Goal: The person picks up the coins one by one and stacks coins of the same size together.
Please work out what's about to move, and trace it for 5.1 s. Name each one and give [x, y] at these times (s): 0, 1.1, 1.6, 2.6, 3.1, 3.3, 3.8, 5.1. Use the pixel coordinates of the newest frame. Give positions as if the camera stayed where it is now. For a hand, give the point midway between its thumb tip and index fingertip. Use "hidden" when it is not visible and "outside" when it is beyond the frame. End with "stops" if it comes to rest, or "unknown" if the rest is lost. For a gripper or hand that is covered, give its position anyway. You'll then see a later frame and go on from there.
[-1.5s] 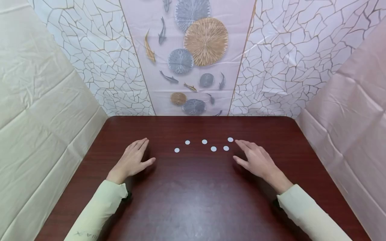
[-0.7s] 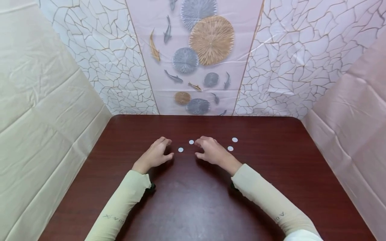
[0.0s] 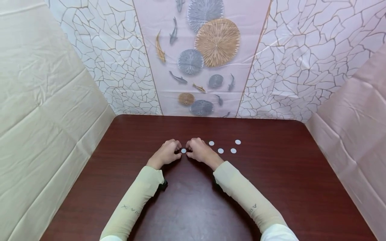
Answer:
small silver coin: [183, 151] [183, 151] [183, 153] [182, 164] stops
left hand: [185, 151] [186, 150] [186, 153] [185, 165] stops
right hand: [190, 150] [189, 151] [189, 153] [188, 165] [191, 158] [194, 152] [199, 142] [197, 145]

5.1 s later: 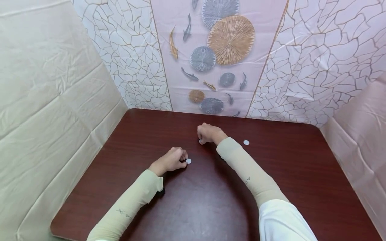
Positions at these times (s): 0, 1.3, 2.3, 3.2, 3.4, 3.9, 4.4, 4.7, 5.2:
small silver coin: [200, 141] [199, 141] [195, 148] [190, 159] stops
right hand: [205, 143] [203, 142] [200, 150] [195, 160] stops

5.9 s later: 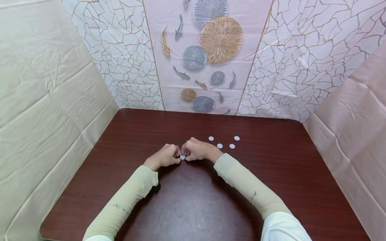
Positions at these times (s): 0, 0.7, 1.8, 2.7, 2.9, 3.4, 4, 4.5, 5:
large silver coin: [232, 146] [232, 146] [232, 146] [232, 146] [231, 146] [231, 146] [235, 150] [236, 156] [237, 159]
right hand: [189, 157] [191, 155] [233, 143] [235, 146] [235, 146] [235, 147] [239, 151] [241, 157] [242, 160]

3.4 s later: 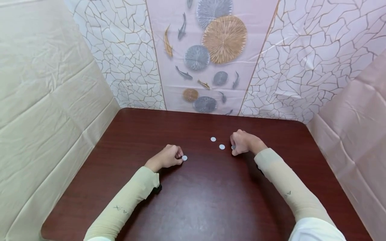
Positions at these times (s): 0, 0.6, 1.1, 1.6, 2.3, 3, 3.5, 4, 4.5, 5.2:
large silver coin: [233, 147] [237, 151] [239, 158] [240, 161] stops
left hand: [186, 158] [187, 159] [187, 158] [187, 158] [192, 152] [214, 144] [223, 146] [225, 147] stops
right hand: [237, 148] [242, 153] [244, 159] [245, 162] stops

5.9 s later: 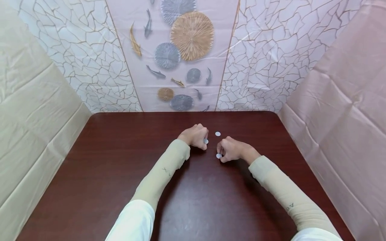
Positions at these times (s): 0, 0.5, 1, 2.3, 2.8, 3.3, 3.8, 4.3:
large silver coin: [206, 141] [207, 143] [212, 149] [218, 155] stops
left hand: [208, 143] [209, 144] [215, 150] [220, 156] [220, 156] [220, 155] [220, 155] [217, 153]

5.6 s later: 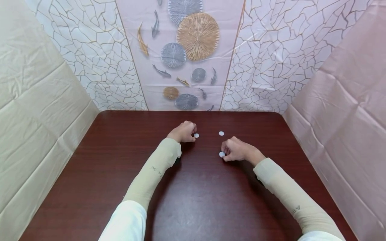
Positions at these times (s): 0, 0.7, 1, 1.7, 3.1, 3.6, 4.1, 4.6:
medium silver coin: [197, 135] [197, 135] [197, 135] [197, 136] [197, 135] [199, 135] [196, 142] [196, 151]
left hand: [198, 135] [199, 137] [200, 137] [200, 136] [200, 135] [200, 136] [196, 142] [196, 151]

